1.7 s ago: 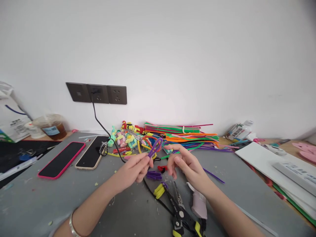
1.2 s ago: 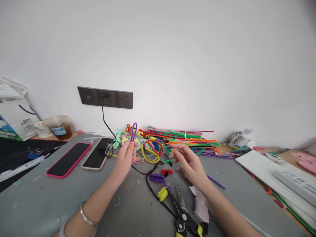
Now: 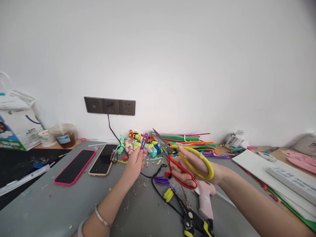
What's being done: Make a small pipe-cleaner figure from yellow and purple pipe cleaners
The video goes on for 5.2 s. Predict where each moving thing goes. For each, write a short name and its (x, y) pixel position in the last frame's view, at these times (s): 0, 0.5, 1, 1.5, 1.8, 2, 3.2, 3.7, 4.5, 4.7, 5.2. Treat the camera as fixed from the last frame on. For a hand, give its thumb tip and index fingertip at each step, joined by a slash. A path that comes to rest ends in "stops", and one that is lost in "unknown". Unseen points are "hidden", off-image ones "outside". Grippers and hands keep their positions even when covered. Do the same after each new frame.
purple pipe cleaner: (143, 144) (146, 146) (143, 143) (143, 140) (148, 143) (146, 143) (153, 150) (160, 154) (152, 147) stops
purple pipe cleaner: (162, 178) (162, 178) (162, 178) (162, 178) (162, 178) (161, 179) (161, 160) (164, 161) (164, 154) (166, 154) (169, 156)
scissors with red and yellow handles: (180, 160) (177, 158) (182, 146) (150, 148) (154, 149) stops
left hand: (146, 148)/(146, 155) (148, 151)/(148, 157) (146, 148)/(146, 153) (143, 147)/(145, 149) (146, 149)/(145, 149) (147, 148)/(142, 151) (158, 163)/(159, 165) (158, 158)/(155, 172) (157, 156)/(156, 164) (156, 155)/(157, 163) (159, 160)/(158, 162)
right hand: (176, 146)/(182, 172) (167, 144)/(177, 168) (171, 141)/(178, 155) (151, 149)/(149, 144) (161, 159)/(161, 162) (161, 177)/(164, 177) (170, 158)/(170, 160) (168, 160)/(167, 159) (174, 153)/(174, 158) stops

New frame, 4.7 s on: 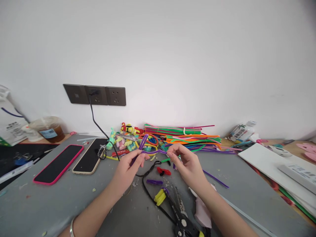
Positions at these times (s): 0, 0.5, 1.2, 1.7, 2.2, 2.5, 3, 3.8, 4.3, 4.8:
purple pipe cleaner: (142, 144) (140, 145) (139, 145) (145, 151) (140, 146) (143, 149) (132, 158) (116, 140) (119, 141) (144, 151)
purple pipe cleaner: (157, 151) (161, 154) (166, 149) (170, 155) (168, 149) (168, 150) (161, 147) (163, 141) (157, 152) (165, 153)
left hand: (144, 153)/(147, 161) (148, 158)/(148, 161) (149, 161)/(145, 165) (153, 171)/(155, 169) (149, 162)/(150, 164) (146, 163)/(150, 162) (137, 146)/(136, 156) (132, 145)/(133, 149) (137, 152)/(139, 152) (153, 163)/(154, 175)
right hand: (169, 151)/(169, 157) (168, 153)/(168, 158) (185, 142)/(184, 147) (186, 142)/(185, 146) (188, 141)/(186, 146) (186, 143)/(184, 147) (181, 147)/(180, 151) (192, 138)/(192, 143) (171, 158)/(163, 149) (169, 152)/(166, 158)

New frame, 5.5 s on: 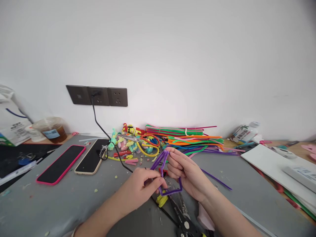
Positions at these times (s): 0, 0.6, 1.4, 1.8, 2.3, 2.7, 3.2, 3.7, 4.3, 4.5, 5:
purple pipe cleaner: (156, 163) (157, 166) (152, 163) (141, 150) (143, 149) (143, 151) (147, 157) (152, 160) (154, 160) (154, 163) (157, 175)
purple pipe cleaner: (172, 170) (172, 169) (177, 161) (155, 137) (166, 134) (166, 135) (164, 137) (159, 141) (155, 142) (158, 144) (172, 170)
left hand: (164, 177)/(166, 191) (164, 173)/(167, 191) (166, 181)/(162, 187) (154, 157)/(154, 167) (156, 160)/(153, 172) (156, 162)/(155, 169) (160, 169)/(155, 179) (165, 179)/(162, 191) (166, 184)/(163, 196) (166, 186)/(162, 199) (168, 204)/(163, 213)
right hand: (171, 151)/(168, 153) (170, 151)/(169, 154) (175, 146)/(167, 149) (160, 169)/(161, 171) (177, 158)/(181, 164) (175, 166)/(174, 171) (169, 171)/(171, 173) (159, 168)/(166, 172) (156, 169)/(163, 174) (158, 171)/(161, 174) (181, 156)/(176, 156)

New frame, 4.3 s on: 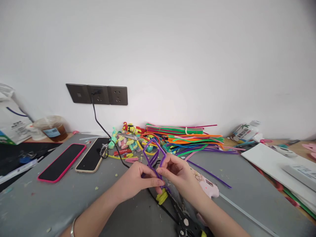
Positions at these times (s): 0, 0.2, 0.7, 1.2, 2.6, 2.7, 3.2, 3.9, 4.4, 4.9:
purple pipe cleaner: (154, 159) (154, 161) (156, 173) (153, 167) (153, 163) (155, 164) (157, 172) (140, 147) (130, 142) (118, 136)
purple pipe cleaner: (155, 140) (158, 143) (171, 168) (165, 171) (162, 168) (163, 170) (166, 183) (150, 152) (139, 145) (127, 136)
scissors with red and yellow handles: (148, 144) (148, 144) (148, 144) (148, 144) (148, 144) (148, 144) (148, 144) (148, 144) (144, 143) (163, 143)
left hand: (166, 182)/(162, 193) (166, 184)/(162, 196) (168, 201)/(163, 210) (161, 195)/(156, 205) (161, 174)/(153, 191) (161, 177)/(152, 194) (165, 191)/(153, 207) (148, 157)/(145, 172) (139, 150)/(138, 160) (129, 142)/(131, 151)
right hand: (156, 167)/(163, 172) (158, 169)/(161, 172) (181, 154)/(176, 154) (173, 152)/(173, 152) (164, 165)/(166, 165) (168, 168)/(168, 163) (172, 181)/(170, 176) (162, 144)/(158, 141) (148, 144)/(145, 141) (157, 139)/(164, 148)

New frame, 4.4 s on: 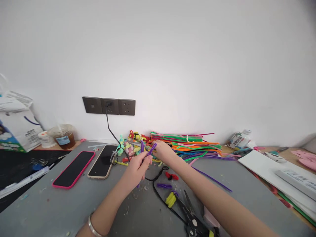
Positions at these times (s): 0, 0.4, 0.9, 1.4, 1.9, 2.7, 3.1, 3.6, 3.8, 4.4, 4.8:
purple pipe cleaner: (142, 148) (131, 143) (136, 146) (137, 146) (141, 148) (141, 149) (139, 149) (142, 152) (147, 154) (154, 160) (157, 164)
purple pipe cleaner: (151, 151) (140, 143) (145, 148) (146, 148) (150, 151) (148, 151) (141, 148) (144, 151) (148, 152) (156, 159) (159, 163)
purple pipe cleaner: (164, 186) (164, 186) (164, 186) (164, 186) (164, 186) (164, 186) (164, 186) (160, 185) (163, 172) (166, 166) (169, 167)
scissors with red and yellow handles: (152, 150) (172, 149) (191, 185) (191, 183) (186, 180) (162, 151) (153, 153) (157, 150) stops
left hand: (151, 156)/(150, 165) (143, 148)/(143, 157) (147, 153)/(146, 161) (147, 154)/(147, 162) (151, 157)/(149, 165) (149, 154)/(141, 141) (147, 149)/(144, 157) (154, 155)/(146, 157) (156, 155)/(147, 164) (166, 167)/(160, 170) (169, 170)/(161, 173)
right hand: (155, 151)/(152, 148) (165, 146)/(172, 155) (179, 163)/(182, 195) (178, 163)/(183, 196) (173, 163)/(180, 193) (159, 148)/(166, 153) (157, 151)/(154, 147) (165, 187)/(164, 187) (163, 173)/(164, 175) (165, 165)/(166, 165) (170, 165)/(168, 164)

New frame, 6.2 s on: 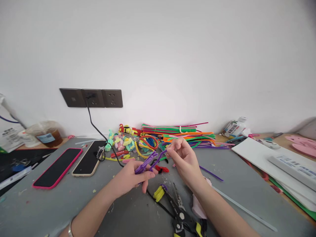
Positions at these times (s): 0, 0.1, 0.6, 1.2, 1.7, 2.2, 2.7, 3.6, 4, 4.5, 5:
purple pipe cleaner: (145, 165) (143, 161) (139, 155) (137, 158) (132, 151) (118, 146) (132, 152) (140, 168) (130, 158) (142, 160) (147, 164)
purple pipe cleaner: (148, 163) (145, 160) (141, 154) (140, 156) (134, 150) (120, 146) (134, 151) (143, 172) (133, 161) (144, 158) (149, 162)
purple pipe cleaner: (159, 159) (159, 157) (162, 148) (169, 150) (171, 146) (160, 151) (146, 157) (160, 163) (149, 154) (160, 175) (154, 180)
left hand: (157, 171)/(156, 173) (154, 168)/(154, 167) (148, 156)/(148, 171) (152, 165)/(150, 169) (142, 151)/(143, 161) (133, 145)/(136, 146) (147, 156)/(148, 151) (149, 165)/(143, 172) (138, 158)/(134, 162) (153, 162)/(151, 166) (158, 169)/(156, 172)
right hand: (169, 147)/(179, 150) (170, 147)/(179, 150) (179, 140)/(186, 142) (186, 137)/(193, 139) (204, 133)/(212, 135) (190, 140)/(193, 132) (159, 156)/(154, 158) (159, 161)/(157, 167) (154, 155)/(159, 162) (152, 135)/(155, 146) (153, 138)/(154, 148)

